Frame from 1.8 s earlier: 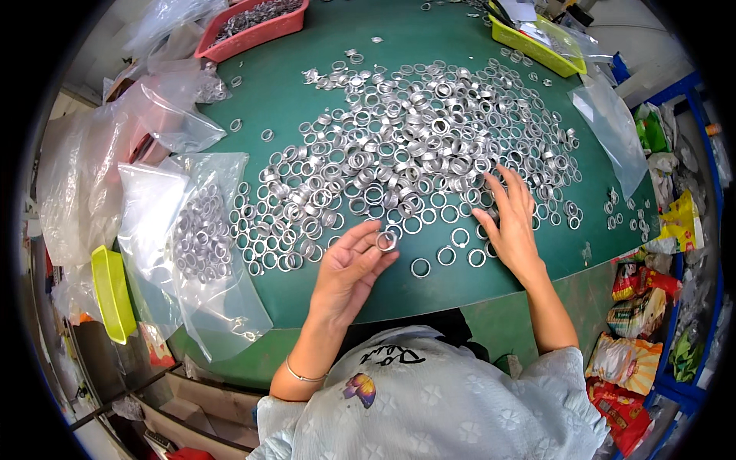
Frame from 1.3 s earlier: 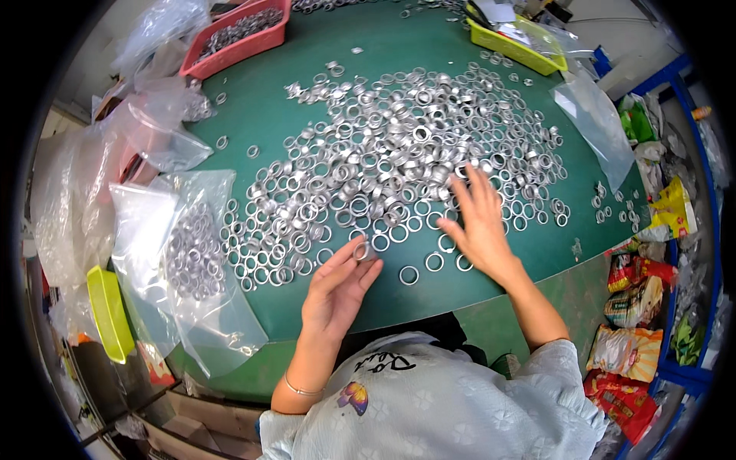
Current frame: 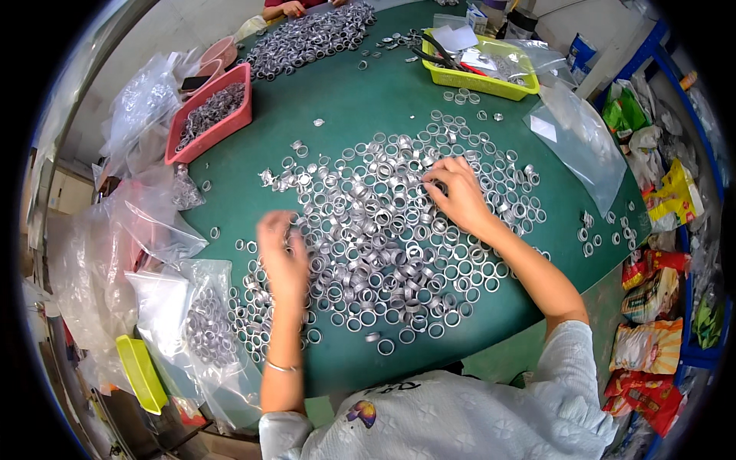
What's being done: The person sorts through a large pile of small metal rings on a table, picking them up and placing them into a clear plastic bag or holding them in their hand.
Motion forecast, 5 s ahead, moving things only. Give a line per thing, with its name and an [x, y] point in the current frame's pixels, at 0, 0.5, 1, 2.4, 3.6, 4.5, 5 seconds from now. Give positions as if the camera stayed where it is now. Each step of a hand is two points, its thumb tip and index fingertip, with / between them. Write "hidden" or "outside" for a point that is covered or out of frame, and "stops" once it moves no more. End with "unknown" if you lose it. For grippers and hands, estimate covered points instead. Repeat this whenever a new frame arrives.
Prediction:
left hand: [293, 237]/[290, 218] [401, 251]/[406, 235] [422, 267]/[435, 254] [416, 271]/[434, 265] [404, 258]/[419, 241] [408, 264]/[428, 256] [407, 264]/[427, 253]
right hand: [429, 190]/[429, 186] [427, 236]/[427, 231] [451, 198]/[450, 189] [455, 214]/[453, 210] [429, 217]/[430, 214] [435, 156]/[437, 156] [445, 148]/[447, 133]

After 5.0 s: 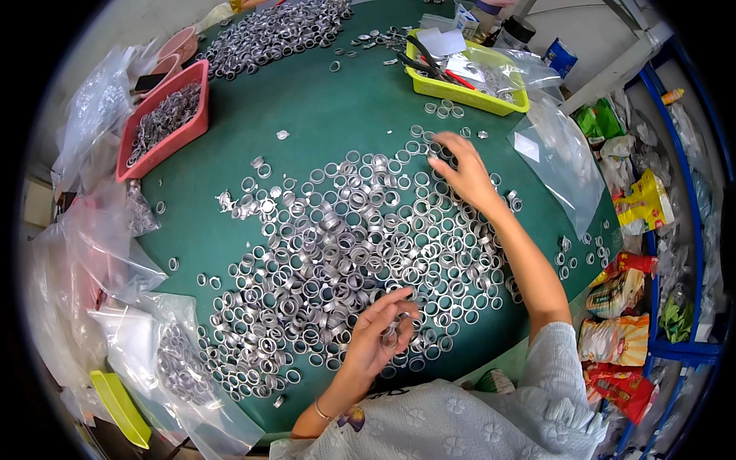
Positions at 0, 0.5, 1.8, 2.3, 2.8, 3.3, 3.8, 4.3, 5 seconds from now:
small silver metal ring: hidden hidden [463, 221] [445, 324] [445, 338] [429, 331] [425, 334] [422, 332] [431, 338]
handful of silver metal rings: [390, 333] [381, 331] [403, 374] [412, 344] [411, 358] [399, 352] [395, 360] [391, 358] [403, 362]
left hand: [389, 307]/[407, 291] [380, 307]/[393, 286] [414, 348]/[430, 345] [438, 332]/[436, 312] [439, 349]/[438, 335] [426, 343]/[424, 331] [425, 347]/[421, 334] [422, 345]/[418, 332] [429, 351]/[427, 329]
right hand: [426, 170]/[429, 152] [413, 304]/[404, 261] [469, 227]/[467, 222] [458, 328]/[448, 322] [455, 342]/[454, 330] [439, 340]/[442, 329] [434, 349]/[431, 341] [432, 342]/[433, 335] [437, 342]/[433, 342]

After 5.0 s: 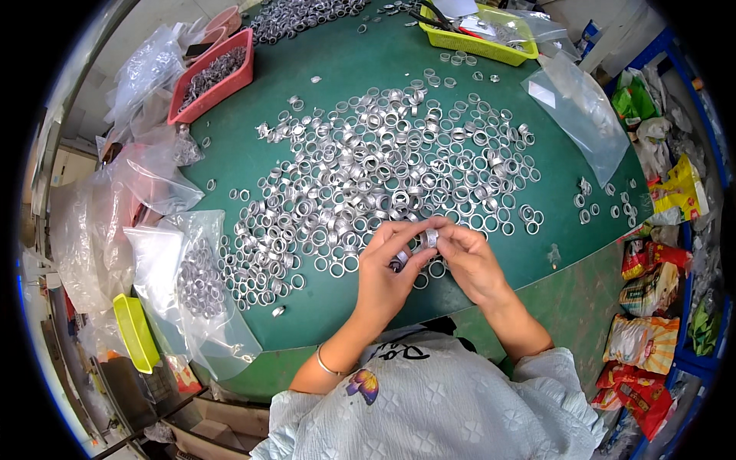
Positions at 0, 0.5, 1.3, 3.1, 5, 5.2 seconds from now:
small silver metal ring: [430, 238] [412, 238] [427, 253] [493, 231] [534, 213] [534, 213]
handful of silver metal rings: [399, 260] [385, 274] [399, 284] hidden [415, 310] [416, 313]
left hand: [429, 254]/[425, 224] [391, 229]/[414, 233] [410, 254]/[432, 242] unknown
right hand: [437, 245]/[433, 245] [434, 243]/[432, 229] [428, 268]/[423, 239] [502, 241]/[502, 229] [474, 258]/[476, 245] [507, 233]/[511, 222]

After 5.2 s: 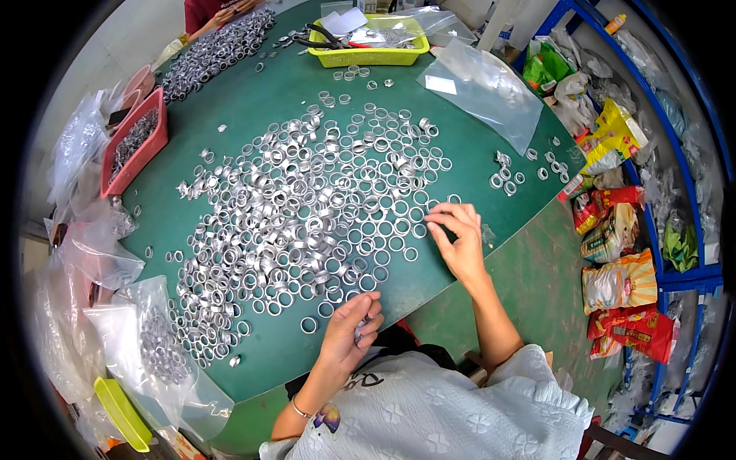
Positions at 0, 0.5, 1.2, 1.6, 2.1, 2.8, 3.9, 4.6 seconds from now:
handful of silver metal rings: [360, 330] [360, 331] [367, 334] [373, 327] [371, 335] [372, 326] [369, 300] [380, 307]
left hand: [365, 299]/[378, 296] [366, 301]/[380, 298] [375, 303]/[386, 300] [371, 297]/[385, 288] [381, 310]/[390, 305] [372, 296]/[380, 280] [367, 279]/[375, 266] [383, 290]/[386, 284]
right hand: [431, 229]/[431, 216] [416, 240]/[406, 237] [428, 242]/[428, 232] [399, 279]/[393, 266] [410, 223]/[404, 202] [404, 254]/[404, 248] [415, 191]/[414, 174] [440, 184]/[437, 168]

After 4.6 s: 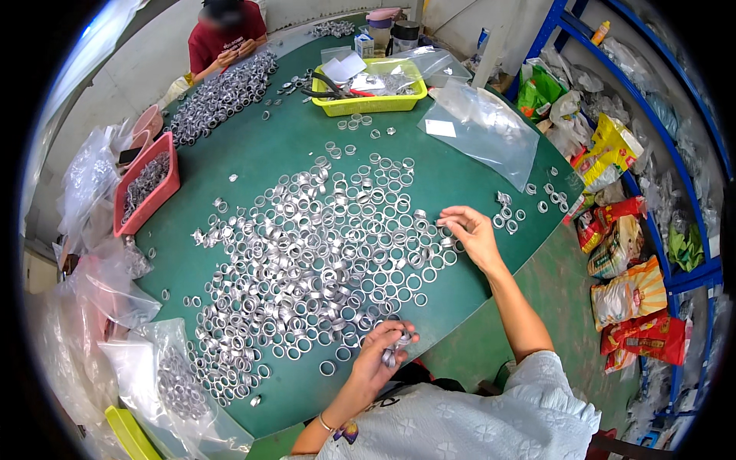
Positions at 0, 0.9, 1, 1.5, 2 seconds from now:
handful of silver metal rings: [393, 348] [371, 314] [368, 314] [372, 338] [373, 328]
small silver metal ring: [442, 222] [395, 293] [394, 293] [395, 307] [402, 317]
left hand: [395, 333]/[398, 328] [394, 304]/[392, 299] [393, 302]/[392, 297] [388, 311]/[394, 305] [396, 324]/[399, 320]
right hand: [444, 229]/[441, 214] [400, 305]/[400, 298] [400, 306]/[400, 299] [402, 318]/[404, 310] [418, 317]/[418, 310]

